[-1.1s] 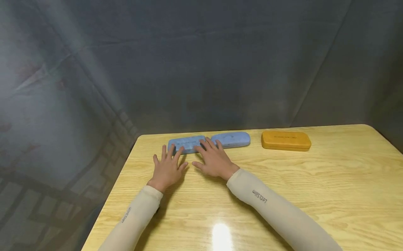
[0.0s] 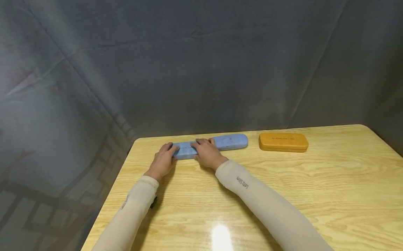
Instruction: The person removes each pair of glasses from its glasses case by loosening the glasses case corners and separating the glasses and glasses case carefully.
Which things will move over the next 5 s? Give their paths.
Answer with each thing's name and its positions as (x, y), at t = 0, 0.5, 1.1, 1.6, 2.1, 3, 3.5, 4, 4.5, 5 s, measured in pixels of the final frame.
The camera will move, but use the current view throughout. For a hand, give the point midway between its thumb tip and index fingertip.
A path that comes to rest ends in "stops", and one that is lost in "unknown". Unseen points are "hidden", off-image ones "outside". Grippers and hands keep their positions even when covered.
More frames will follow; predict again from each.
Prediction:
blue glasses case: (186, 150) (186, 156) (194, 158) (203, 160) (211, 160) (222, 160) (227, 161) (228, 165) (227, 169) (227, 170)
left hand: (179, 153) (178, 161) (186, 163) (194, 163) (204, 164) (215, 164) (219, 167) (220, 170) (219, 174) (219, 174)
right hand: (193, 151) (193, 157) (203, 160) (212, 161) (223, 161) (235, 162) (239, 163) (241, 168) (240, 173) (240, 173)

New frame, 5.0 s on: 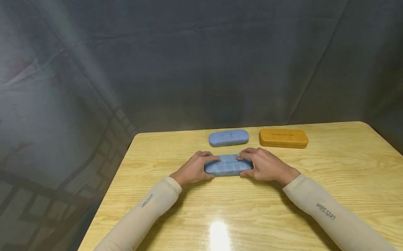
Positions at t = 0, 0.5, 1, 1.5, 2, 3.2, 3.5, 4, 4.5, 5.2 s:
left hand: (220, 170) (220, 170) (221, 169) (221, 168) (221, 168) (219, 162) stops
right hand: (241, 169) (241, 166) (240, 164) (240, 162) (241, 159) (234, 154) (230, 164) (229, 162) stops

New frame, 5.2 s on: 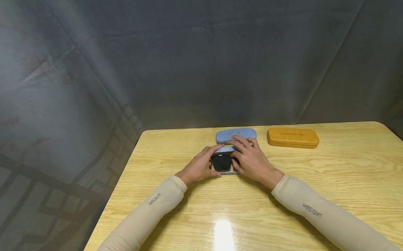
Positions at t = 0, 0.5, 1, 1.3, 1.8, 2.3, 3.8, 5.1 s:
black sunglasses: (232, 162) (233, 164) (232, 171) (230, 175) (227, 182) (222, 191) (210, 200) (207, 200)
right hand: (236, 159) (236, 163) (235, 168) (235, 171) (230, 180) (224, 188) (211, 198) (211, 190)

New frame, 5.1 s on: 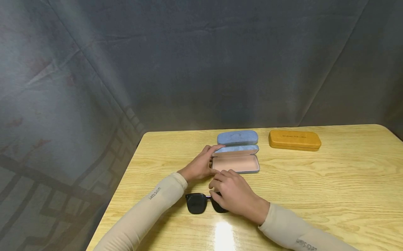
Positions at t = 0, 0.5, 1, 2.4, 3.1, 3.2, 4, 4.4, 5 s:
right hand: (213, 192) (223, 177) (243, 160) (246, 146) (241, 149) (241, 150) (240, 153) (241, 155) (241, 159)

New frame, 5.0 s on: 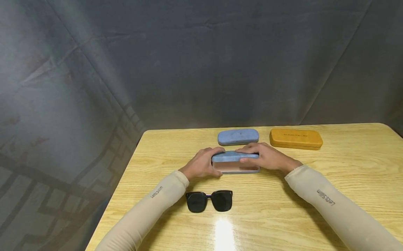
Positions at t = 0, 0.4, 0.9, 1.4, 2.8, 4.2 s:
blue glasses case: (236, 162) (235, 162) (235, 162) (235, 162) (235, 163) (225, 160)
left hand: (227, 164) (228, 165) (227, 165) (228, 165) (228, 166) (216, 165)
right hand: (241, 158) (242, 160) (242, 163) (243, 164) (243, 167) (235, 164)

